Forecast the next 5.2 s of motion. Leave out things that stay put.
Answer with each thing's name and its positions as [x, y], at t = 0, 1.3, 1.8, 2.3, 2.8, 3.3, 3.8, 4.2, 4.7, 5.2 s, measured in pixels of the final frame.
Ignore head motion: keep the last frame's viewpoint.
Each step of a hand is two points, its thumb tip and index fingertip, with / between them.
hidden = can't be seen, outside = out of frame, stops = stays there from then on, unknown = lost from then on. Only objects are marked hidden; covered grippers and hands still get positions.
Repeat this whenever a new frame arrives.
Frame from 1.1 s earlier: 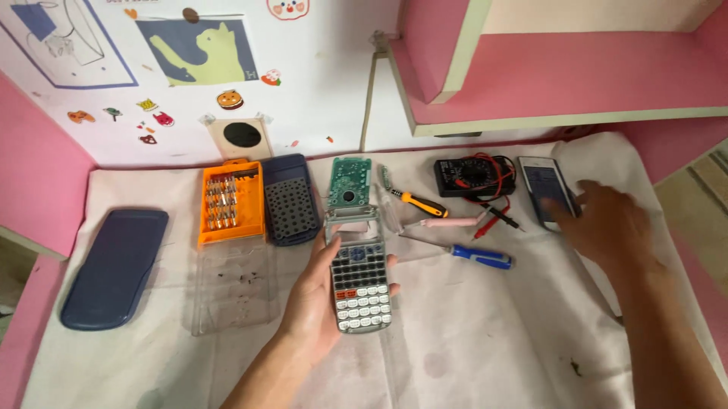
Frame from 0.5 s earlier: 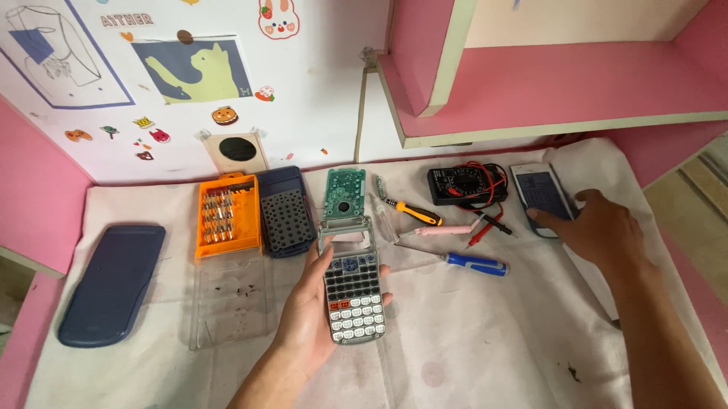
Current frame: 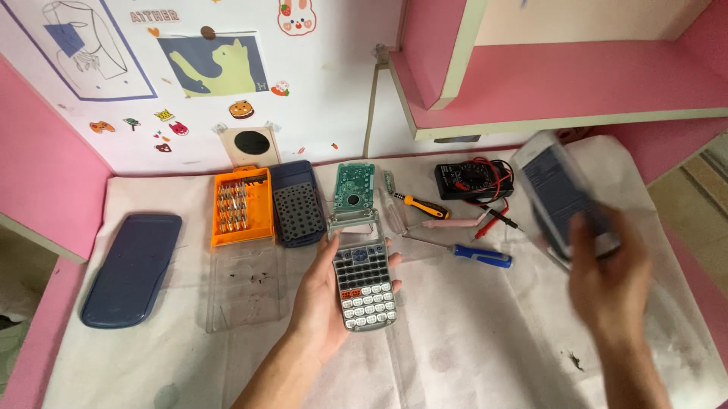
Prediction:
clear calculator frame with keypad: [363, 273] [349, 227] [356, 283] [364, 273] [337, 218] [338, 216] [339, 272] [335, 216] stops
white and navy calculator back casing: [565, 199] [361, 290] [375, 285] [425, 256] [359, 271] [354, 278] [366, 273] [357, 275] stops
left hand: [335, 235]/[355, 230] [325, 237]/[381, 240] [317, 236]/[369, 236] [319, 240]/[349, 227] [311, 233]/[376, 228] [314, 233]/[370, 228] [306, 233]/[365, 230] [311, 231]/[362, 226] [317, 232]/[366, 227] [343, 240]/[337, 214]
right hand: [580, 221]/[580, 211] [366, 337]/[339, 285] [383, 325]/[373, 277] [445, 281]/[460, 240] [380, 313]/[343, 280] [369, 320]/[336, 288] [401, 307]/[359, 281] [364, 322]/[346, 281] [363, 334]/[343, 283] [381, 300]/[345, 272]

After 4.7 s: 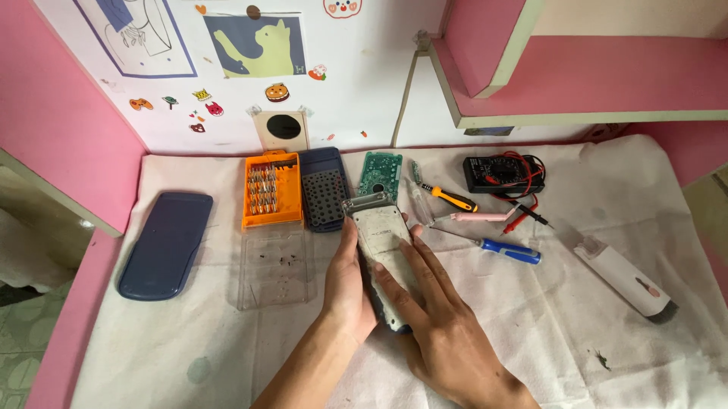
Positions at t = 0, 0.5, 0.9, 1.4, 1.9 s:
left hand: [348, 217]/[395, 215] [376, 226]/[368, 201] [376, 225]/[375, 202] [377, 228]/[382, 209] [368, 223]/[368, 204]
right hand: [392, 320]/[375, 269] [412, 288]/[377, 258] [405, 285]/[373, 257] [422, 275]/[414, 252] [404, 217]/[404, 226]

